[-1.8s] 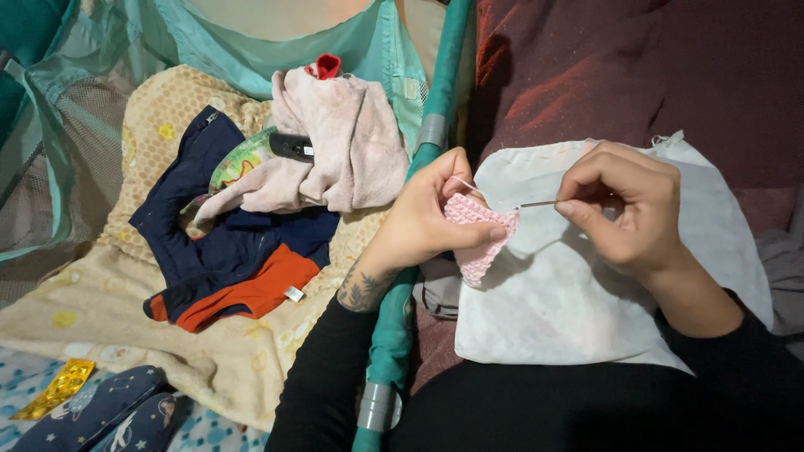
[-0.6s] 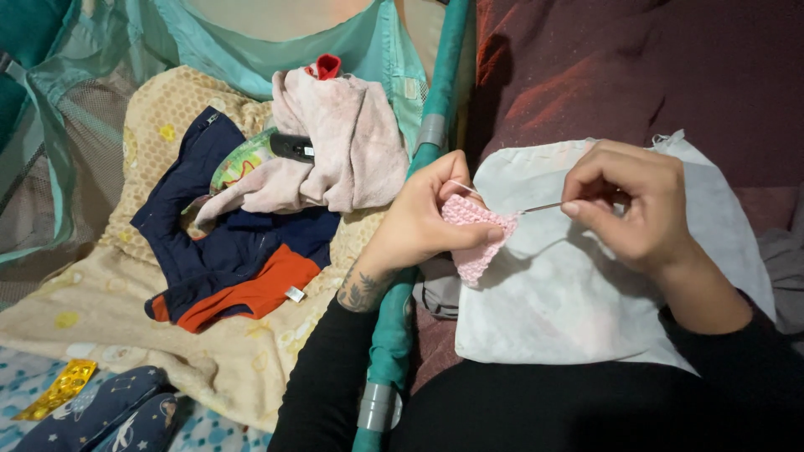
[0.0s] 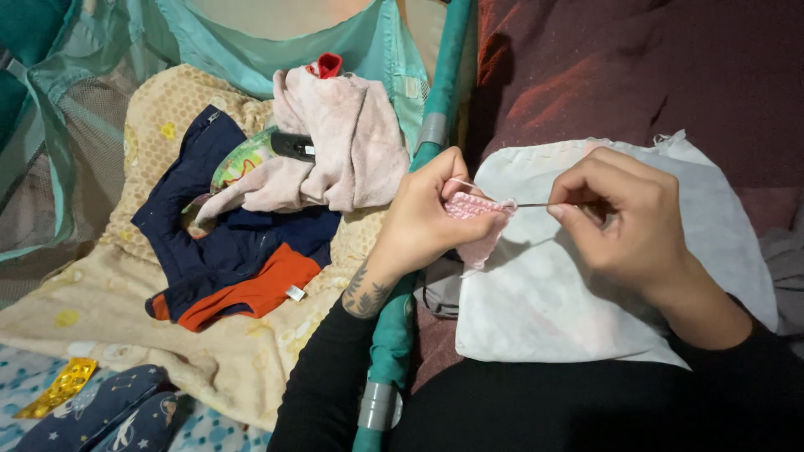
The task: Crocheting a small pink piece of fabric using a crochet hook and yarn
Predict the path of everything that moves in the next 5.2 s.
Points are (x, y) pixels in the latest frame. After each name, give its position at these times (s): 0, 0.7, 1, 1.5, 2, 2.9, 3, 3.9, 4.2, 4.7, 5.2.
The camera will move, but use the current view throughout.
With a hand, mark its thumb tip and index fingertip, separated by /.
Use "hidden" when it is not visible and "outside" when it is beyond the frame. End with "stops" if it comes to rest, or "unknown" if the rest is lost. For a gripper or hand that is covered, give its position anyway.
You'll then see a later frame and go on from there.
small pink crochet piece with yarn: (477, 229) (477, 227) (478, 229) (483, 217) (476, 224) (475, 207) (477, 211) (476, 234) (478, 233) (473, 218) (478, 215)
thin metal crochet hook: (549, 205) (548, 204) (540, 208) (524, 199) (523, 198) (539, 209) (527, 210) (554, 196) (556, 209) (543, 204) (517, 200)
left hand: (503, 217)/(444, 194) (503, 210)/(441, 199) (498, 216)/(448, 201) (508, 209)/(438, 192) (504, 205)/(438, 187) (499, 197)/(440, 191) (503, 206)/(453, 196) (503, 224)/(443, 187) (509, 223)/(446, 188) (503, 207)/(442, 190) (505, 207)/(442, 190)
right hand: (559, 202)/(562, 213) (570, 208)/(560, 214) (551, 207)/(544, 213) (516, 196)/(526, 199) (520, 194)/(526, 200) (533, 211)/(540, 210) (520, 213)/(526, 210) (551, 186)/(560, 199) (553, 212)/(555, 210) (557, 202)/(551, 212) (511, 204)/(520, 199)

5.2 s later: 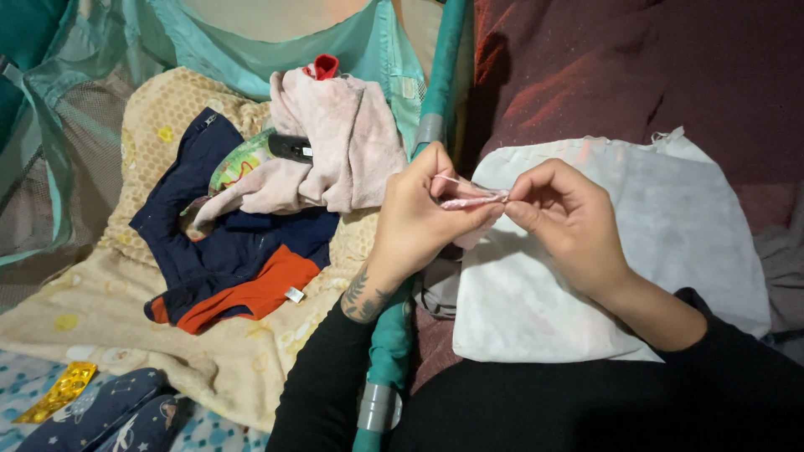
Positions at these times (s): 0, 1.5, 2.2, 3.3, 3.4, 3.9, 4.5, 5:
small pink crochet piece with yarn: (474, 216) (479, 217) (478, 237) (472, 231) (470, 231) (473, 216) (471, 213) (483, 233)
thin metal crochet hook: (513, 201) (520, 209) (542, 197) (540, 208) (537, 208) (511, 202) (541, 204) (543, 212)
left hand: (501, 208)/(437, 192) (501, 218)/(455, 196) (506, 232)/(445, 194) (498, 211)/(440, 194) (498, 209)/(444, 194) (501, 206)/(442, 190) (501, 199)/(437, 193) (499, 205)/(431, 203)
right hand: (507, 205)/(516, 200) (513, 212)/(520, 212) (536, 186)/(544, 201) (551, 207)/(547, 217) (552, 204)/(542, 214) (502, 205)/(511, 202) (544, 204)/(549, 211) (535, 213)/(544, 210)

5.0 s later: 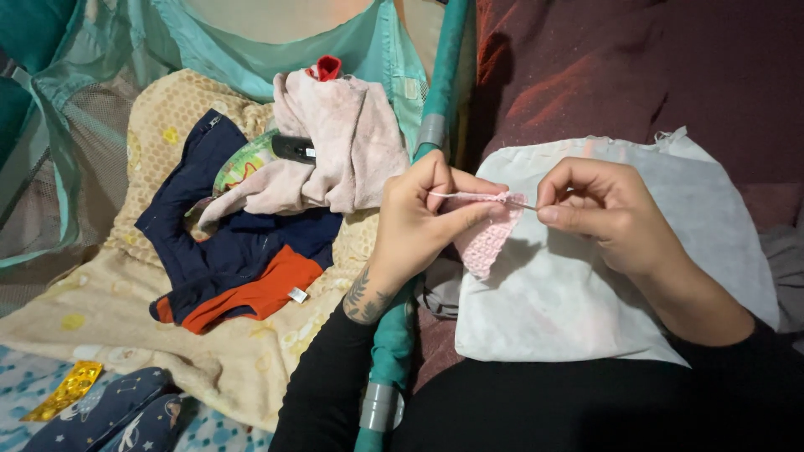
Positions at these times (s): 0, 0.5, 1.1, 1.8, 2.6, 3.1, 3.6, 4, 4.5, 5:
thin metal crochet hook: (544, 211) (523, 212) (556, 199) (547, 208) (531, 201) (533, 213) (536, 199) (568, 203) (545, 209) (516, 206)
left hand: (500, 204)/(432, 203) (502, 217)/(448, 209) (507, 224)/(436, 199) (497, 213)/(436, 198) (502, 207)/(438, 197) (498, 213)/(446, 204) (510, 220)/(442, 203) (507, 226)/(436, 197) (506, 214)/(443, 198) (498, 212)/(441, 204)
right hand: (536, 212)/(545, 210) (516, 215)/(523, 214) (555, 189)/(562, 205) (554, 203)/(552, 215) (532, 193)/(528, 199) (526, 214)/(533, 216) (533, 199)/(538, 200) (561, 203)/(572, 209) (556, 205)/(554, 218) (511, 210)/(515, 208)

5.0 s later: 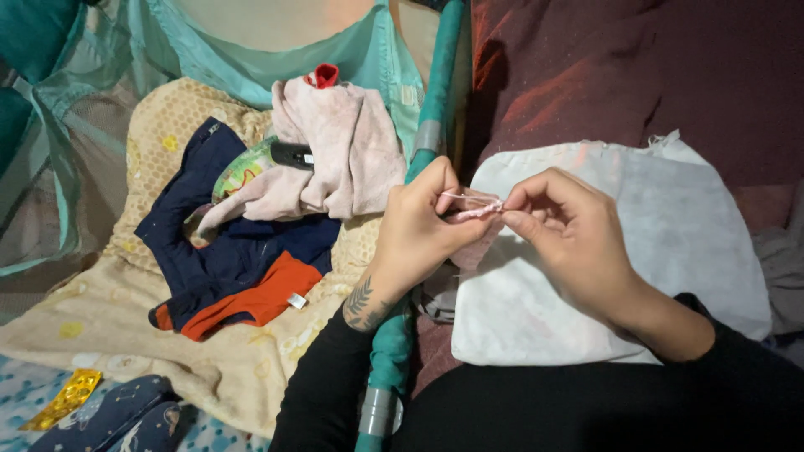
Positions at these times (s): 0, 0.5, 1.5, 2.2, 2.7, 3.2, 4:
small pink crochet piece with yarn: (474, 232) (474, 224) (483, 229) (482, 236) (488, 240) (482, 231) (480, 216)
thin metal crochet hook: (510, 211) (529, 204) (533, 202) (550, 208) (547, 211) (538, 209) (547, 202)
left hand: (492, 217)/(436, 210) (495, 211)/(444, 209) (501, 221)/(448, 213) (492, 213)/(435, 199) (498, 222)/(436, 200) (491, 210)/(436, 203) (486, 198)/(435, 207)
right hand: (506, 214)/(510, 213) (529, 191)/(523, 202) (521, 201)/(528, 198) (545, 210)/(552, 209) (541, 207)/(549, 218) (539, 204)/(536, 213) (544, 195)/(547, 201)

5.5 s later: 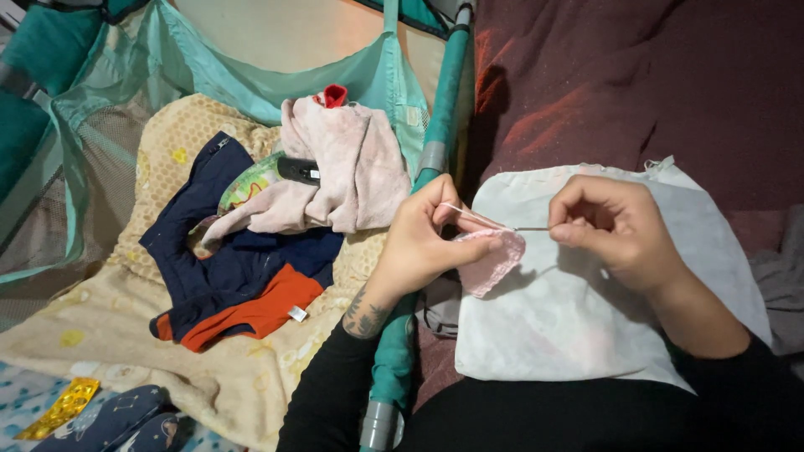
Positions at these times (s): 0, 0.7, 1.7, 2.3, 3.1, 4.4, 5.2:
small pink crochet piece with yarn: (487, 260) (480, 255) (483, 248) (483, 245) (490, 264) (467, 248) (466, 247)
thin metal crochet hook: (555, 229) (543, 229) (530, 224) (538, 235) (549, 217) (543, 223) (544, 224)
left hand: (499, 239)/(440, 219) (484, 232)/(439, 224) (493, 232)/(447, 230) (485, 233)/(442, 225) (500, 250)/(441, 221) (494, 224)/(432, 212) (492, 221)/(433, 214)
right hand: (548, 230)/(557, 231) (561, 226)/(549, 235) (524, 213)/(524, 224) (533, 234)/(537, 238) (551, 207)/(554, 220) (544, 220)/(551, 231) (551, 222)/(552, 230)

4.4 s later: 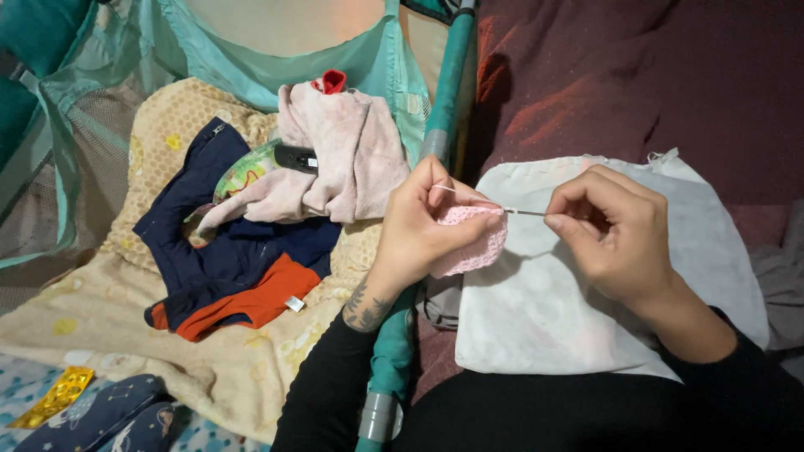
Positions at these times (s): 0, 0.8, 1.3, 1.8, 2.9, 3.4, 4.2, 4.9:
thin metal crochet hook: (548, 215) (549, 215) (546, 216) (547, 216) (527, 218) (542, 211) (539, 218) (556, 211)
right hand: (549, 212)/(556, 223) (556, 214)/(557, 222) (559, 217)/(554, 222) (561, 212)/(554, 221) (522, 211)/(527, 215) (547, 206)/(546, 216) (530, 211)/(536, 207) (548, 206)/(561, 210)

